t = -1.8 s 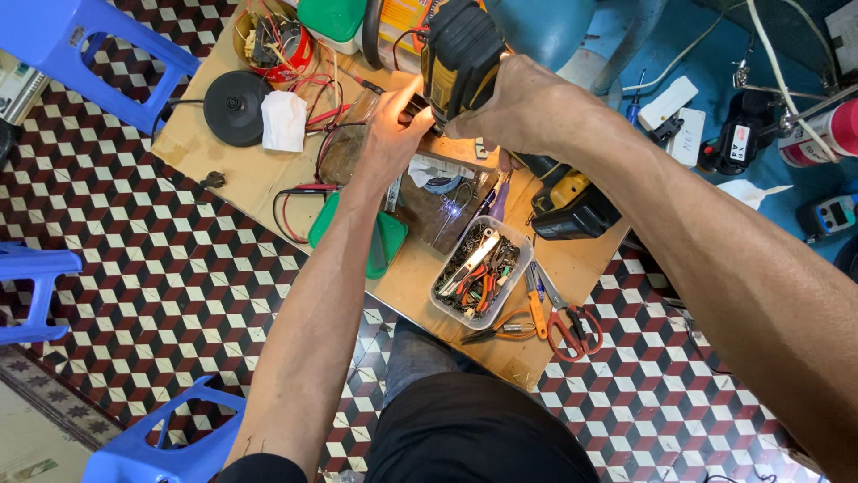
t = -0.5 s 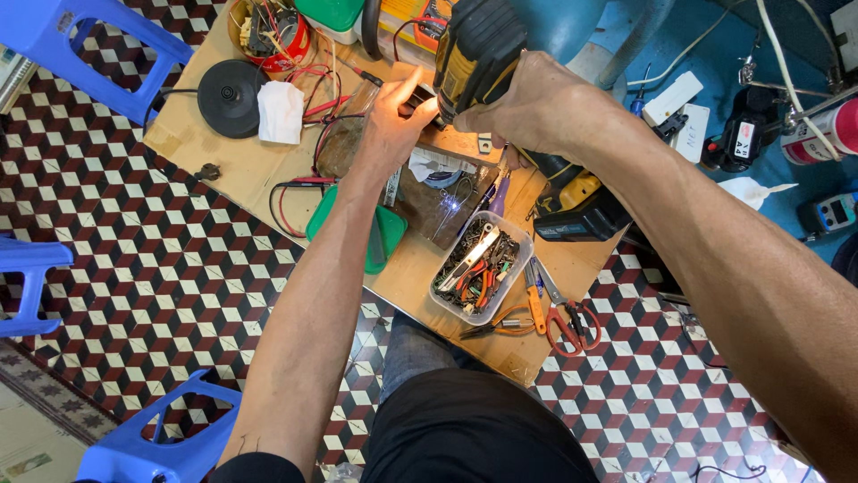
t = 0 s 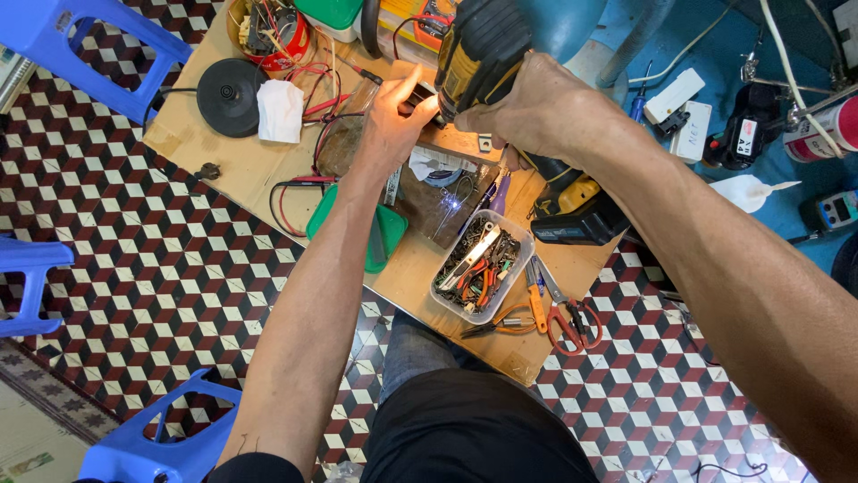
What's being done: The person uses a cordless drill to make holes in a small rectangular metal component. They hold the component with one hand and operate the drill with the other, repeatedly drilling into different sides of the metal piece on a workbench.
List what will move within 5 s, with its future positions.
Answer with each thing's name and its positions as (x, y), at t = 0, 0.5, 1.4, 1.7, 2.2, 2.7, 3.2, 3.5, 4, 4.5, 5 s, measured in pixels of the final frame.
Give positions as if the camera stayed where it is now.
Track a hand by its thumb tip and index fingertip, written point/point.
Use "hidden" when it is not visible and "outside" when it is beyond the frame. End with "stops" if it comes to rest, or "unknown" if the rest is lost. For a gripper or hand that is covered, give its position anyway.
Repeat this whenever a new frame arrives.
yellow and black cordless drill: (488, 67) (484, 68) (478, 71) (479, 67) (483, 94) (496, 93) (535, 136) (534, 132) (531, 130) stops
small dark rectangular metal component: (422, 101) (422, 101) (420, 101) (420, 100) (423, 108) (427, 108) (434, 113) stops
left hand: (437, 100)/(416, 68) (437, 101)/(417, 69) (433, 103)/(421, 71) (434, 105)/(419, 71) (437, 110)/(423, 74) (440, 109)/(424, 75) (440, 113)/(423, 78) (437, 113)/(421, 79) (437, 113)/(422, 80) (439, 113)/(423, 80) (440, 135)/(421, 74)
right hand: (461, 126)/(478, 121) (459, 126)/(481, 127) (457, 129)/(482, 129) (453, 129)/(477, 125) (449, 149)/(469, 135) (455, 148)/(479, 140) (481, 162)/(488, 127) (484, 156)/(494, 130) (483, 156)/(489, 132) (483, 156)/(490, 136) (475, 149)/(488, 128)

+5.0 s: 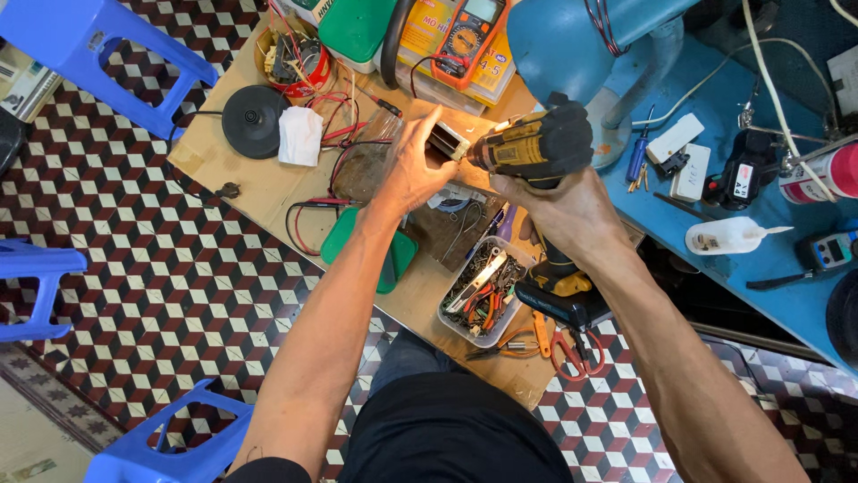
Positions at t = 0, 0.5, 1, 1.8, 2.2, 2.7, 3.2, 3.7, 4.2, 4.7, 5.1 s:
yellow and black cordless drill: (540, 158) (540, 156) (535, 158) (519, 136) (508, 117) (493, 124) (489, 125) (485, 126) (488, 129) (499, 126) (500, 124)
left hand: (453, 161)/(436, 103) (448, 159)/(435, 107) (449, 158)/(435, 108) (446, 159)/(436, 107) (451, 161)/(436, 107) (452, 159)/(437, 107) (451, 159)/(438, 108) (449, 159)/(439, 105) (437, 157)/(439, 102) stops
right hand: (488, 181)/(501, 160) (491, 183)/(499, 160) (493, 188)/(499, 176) (485, 177)/(495, 168) (471, 164)/(493, 160) (459, 173)/(478, 167) (455, 175)/(476, 166) (462, 177)/(491, 164) (462, 176)/(493, 158) (469, 175)/(489, 168) (472, 174)/(489, 166)

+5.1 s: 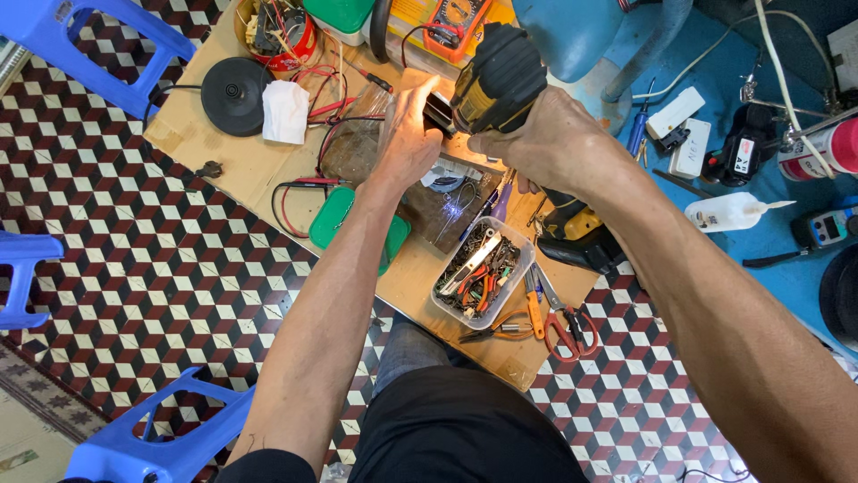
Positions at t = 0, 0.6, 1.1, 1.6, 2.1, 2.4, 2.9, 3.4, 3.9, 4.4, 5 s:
yellow and black cordless drill: (503, 94) (511, 95) (511, 96) (512, 97) (486, 99) (482, 103) (537, 191) (619, 366) (616, 382) (636, 344) (575, 252)
small dark rectangular metal component: (438, 114) (437, 113) (438, 113) (444, 112) (434, 114) (436, 116) (439, 111) (462, 152) (486, 176) (489, 213) (503, 227)
left hand: (429, 132)/(431, 78) (435, 116)/(428, 77) (433, 117)/(427, 77) (437, 129)/(430, 74) (432, 128)/(448, 98) (434, 129)/(451, 101) (439, 124)/(450, 91) (442, 134)/(471, 122) (468, 138)/(506, 147) (501, 175)/(511, 203) (511, 217)/(504, 201)
right hand: (473, 146)/(490, 139) (476, 146)/(495, 152) (476, 146)/(499, 156) (474, 145)/(491, 138) (444, 140)/(464, 134) (438, 138)/(463, 130) (485, 194)/(508, 191) (585, 354)/(588, 349) (580, 370)/(582, 369) (639, 323)/(625, 317) (579, 216)/(566, 215)

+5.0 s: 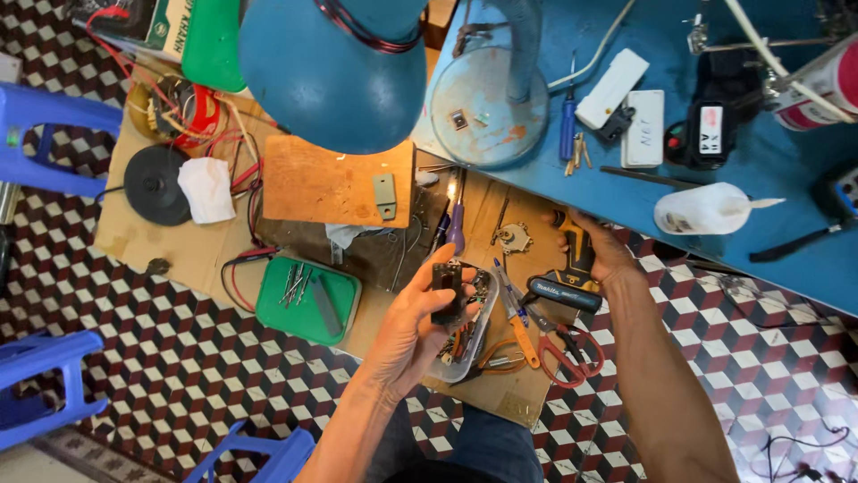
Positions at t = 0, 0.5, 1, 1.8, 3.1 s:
yellow and black cordless drill: (574, 255) (579, 240) (547, 281) stops
small dark rectangular metal component: (448, 293) (456, 290) (409, 284) (355, 253) (351, 262)
left hand: (447, 289)/(452, 249) (453, 290)/(469, 254) (400, 300)/(434, 243) (332, 262)/(381, 236) (334, 246)/(377, 240)
right hand: (573, 209)/(561, 205) (569, 238)/(592, 225) (416, 264)/(420, 258) (392, 238)/(390, 225) (423, 279)/(420, 265)

